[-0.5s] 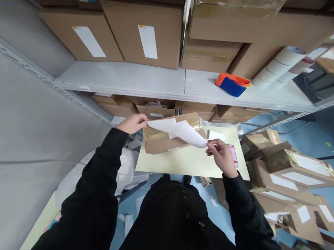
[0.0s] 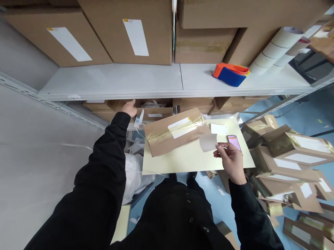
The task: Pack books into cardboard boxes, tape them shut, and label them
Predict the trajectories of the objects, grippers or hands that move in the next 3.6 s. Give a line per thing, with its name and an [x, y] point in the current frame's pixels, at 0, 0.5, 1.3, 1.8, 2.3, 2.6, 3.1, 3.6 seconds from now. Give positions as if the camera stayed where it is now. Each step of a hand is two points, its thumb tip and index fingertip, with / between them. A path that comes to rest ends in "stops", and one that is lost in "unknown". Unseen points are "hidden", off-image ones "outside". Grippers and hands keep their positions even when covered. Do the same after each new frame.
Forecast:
white adhesive label: [208, 142] [186, 139] [181, 149] [177, 129] [175, 129] [174, 124] [174, 127] [176, 129]
left hand: [137, 107]/[137, 105] [187, 152]/[185, 149] [169, 154]/[167, 156] [164, 132]/[163, 136] [163, 133]/[158, 134] [175, 134]/[173, 123] [164, 134]/[158, 123] [162, 136]/[145, 123]
right hand: [217, 146]/[217, 147] [193, 143]/[192, 144] [197, 145]/[198, 142] [188, 125]/[189, 123] [186, 125]/[186, 122] [177, 132]/[174, 121] [184, 128]/[185, 118] [188, 131]/[192, 119]

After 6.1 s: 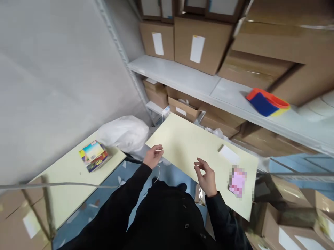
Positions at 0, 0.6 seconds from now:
left hand: [165, 151]/[164, 147] [116, 161]/[116, 157]
right hand: [198, 167]/[198, 160] [143, 162]/[142, 159]

